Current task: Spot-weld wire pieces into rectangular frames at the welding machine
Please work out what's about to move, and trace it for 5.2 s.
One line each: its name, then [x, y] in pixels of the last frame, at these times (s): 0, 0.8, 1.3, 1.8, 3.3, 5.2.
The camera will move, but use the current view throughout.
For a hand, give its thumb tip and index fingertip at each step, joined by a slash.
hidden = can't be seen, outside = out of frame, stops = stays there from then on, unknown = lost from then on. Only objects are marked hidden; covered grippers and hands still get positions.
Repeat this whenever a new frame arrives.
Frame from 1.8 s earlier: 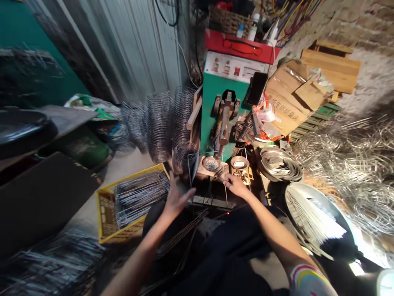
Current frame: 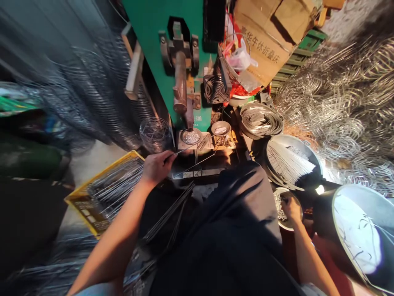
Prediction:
rectangular wire frame: [196, 159] [195, 155] [186, 155] [184, 151] [187, 141] [175, 213]
small metal piece: hidden [215, 155] [190, 146] [185, 141] [187, 130] hidden
left hand: [175, 156]/[174, 158] [176, 158]/[176, 163] [174, 158]/[175, 164] [169, 155]/[171, 160] [170, 141]/[171, 146] unknown
right hand: [285, 200]/[283, 201] [215, 156]/[216, 158] [191, 145]/[194, 150] [185, 140]/[187, 145] [187, 129]/[190, 134] [189, 200]/[191, 199]

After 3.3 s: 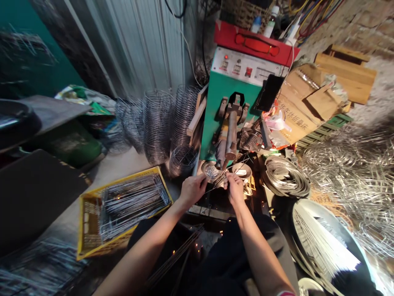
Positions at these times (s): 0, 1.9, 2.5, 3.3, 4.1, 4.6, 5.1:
rectangular wire frame: [217, 180] [174, 261] [174, 261] hidden hidden hidden hidden
rectangular wire frame: hidden hidden hidden hidden [209, 235] [198, 232] [216, 237]
right hand: [227, 173]/[227, 178] [201, 251]/[203, 252] [239, 228]/[238, 227] [314, 248]/[317, 250] [322, 255]/[325, 260] [321, 252]/[317, 251] [292, 264]/[286, 231]

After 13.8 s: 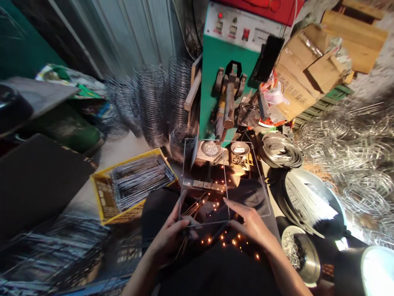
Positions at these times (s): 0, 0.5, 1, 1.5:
rectangular wire frame: [225, 181] [221, 131] [217, 124] [217, 123]
straight wire rod: [225, 181] [220, 131] [217, 123] [217, 121]
left hand: [190, 217]/[182, 193] [194, 154]/[191, 141] [194, 144]/[187, 132] [193, 142]/[186, 131]
right hand: [231, 219]/[224, 199] [230, 154]/[230, 142] [229, 143]/[231, 134] [228, 141]/[231, 132]

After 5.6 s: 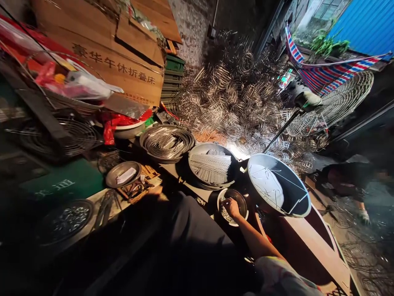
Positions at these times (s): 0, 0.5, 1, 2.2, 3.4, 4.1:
rectangular wire frame: hidden hidden [50, 288] outside outside outside
small metal piece: hidden hidden [200, 185] outside outside outside

